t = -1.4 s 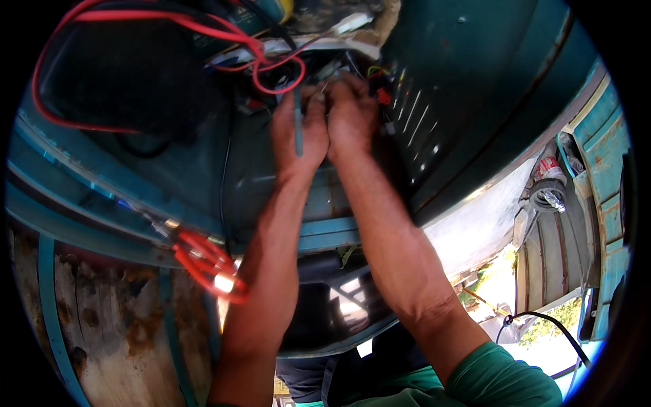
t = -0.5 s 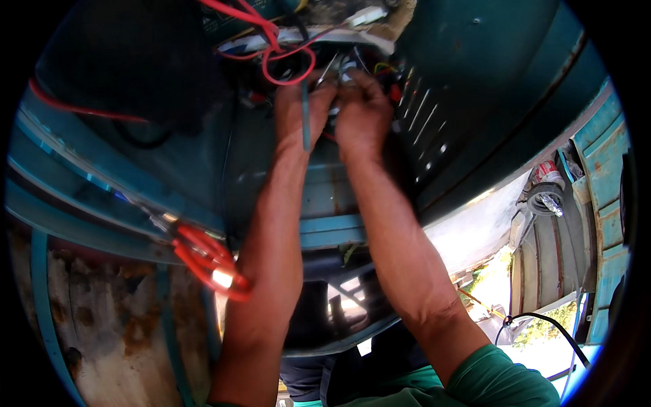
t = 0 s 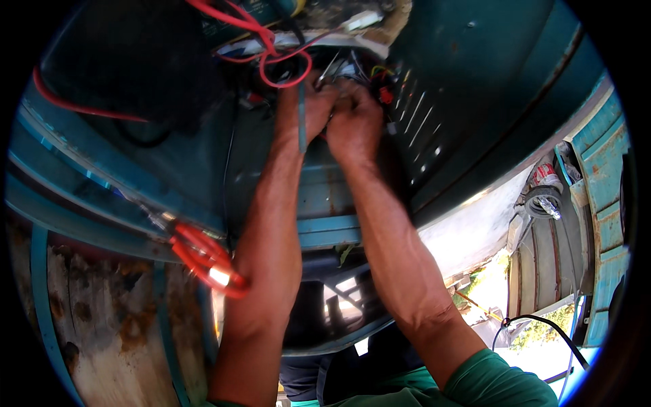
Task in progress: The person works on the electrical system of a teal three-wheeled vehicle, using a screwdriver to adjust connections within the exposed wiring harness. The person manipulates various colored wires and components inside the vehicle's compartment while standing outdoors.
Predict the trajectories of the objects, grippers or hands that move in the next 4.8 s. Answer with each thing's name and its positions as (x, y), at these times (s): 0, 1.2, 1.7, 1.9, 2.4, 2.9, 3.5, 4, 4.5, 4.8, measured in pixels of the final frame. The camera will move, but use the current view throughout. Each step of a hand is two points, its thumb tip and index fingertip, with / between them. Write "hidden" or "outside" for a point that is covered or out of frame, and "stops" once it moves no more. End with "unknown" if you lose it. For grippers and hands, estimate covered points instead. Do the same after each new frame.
small screwdriver: (324, 71) (322, 69) (316, 69) (313, 66) (322, 85) (323, 87) (325, 85) (328, 80) (326, 87) (328, 88)
left hand: (334, 87)/(326, 84) (332, 87)/(330, 83) (328, 82)/(328, 82) (325, 77)/(329, 81) (315, 93)/(321, 86) (318, 90)/(325, 89) (325, 94)/(322, 84) (325, 90)/(327, 82) (323, 94)/(328, 86) (325, 95)/(329, 87)
right hand: (346, 91)/(338, 83) (346, 89)/(338, 79) (348, 88)/(340, 79) (347, 86)/(344, 76) (351, 79)/(341, 73) (346, 78)/(342, 68) (354, 74)/(348, 67) (364, 65)/(349, 73) stops

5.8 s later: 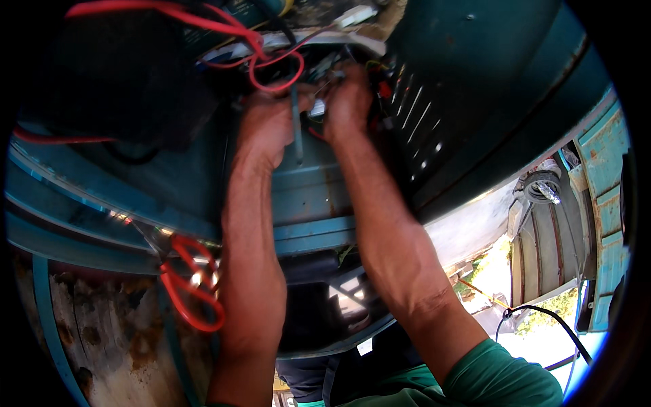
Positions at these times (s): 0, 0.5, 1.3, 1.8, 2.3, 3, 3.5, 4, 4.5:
left hand: (311, 101)/(313, 89) (306, 99)/(308, 89) (314, 94)/(316, 84) (316, 93)/(320, 84) (315, 95)/(317, 83) (313, 87)/(316, 82) (311, 99)/(316, 89) stops
right hand: (348, 65)/(334, 65) (344, 67)/(334, 66) (346, 63)/(337, 66) (347, 63)/(339, 68) (346, 65)/(341, 72) (346, 61)/(338, 62) (324, 67)/(328, 60) (336, 65)/(331, 59) (326, 68)/(329, 60)

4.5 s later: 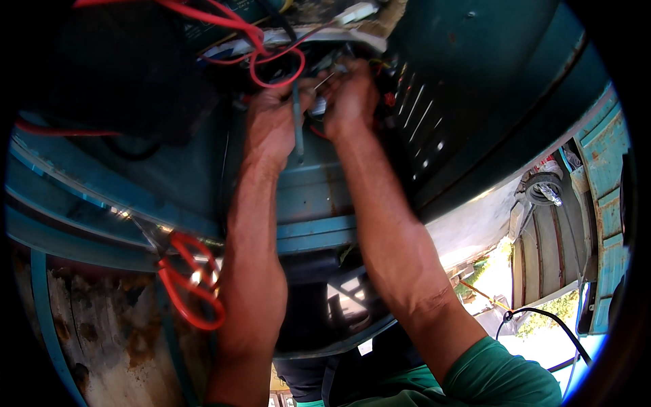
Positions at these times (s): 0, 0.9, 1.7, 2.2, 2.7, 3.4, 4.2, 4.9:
small screwdriver: (317, 85) (317, 85) (322, 86) (323, 84) (323, 81) (321, 80) (321, 75) (321, 71)
left hand: (311, 95)/(319, 85) (311, 94)/(317, 84) (316, 94)/(320, 81) (317, 92)/(322, 82) (317, 92)/(317, 77) (319, 87)/(320, 74) (318, 87)/(317, 71) (319, 79)/(321, 69)
right hand: (328, 67)/(331, 59) (348, 62)/(338, 61) (345, 63)/(338, 62) (348, 60)/(337, 62) (348, 58)/(334, 59) (346, 54)/(333, 56) (346, 54)/(331, 55) (340, 60)/(326, 60)

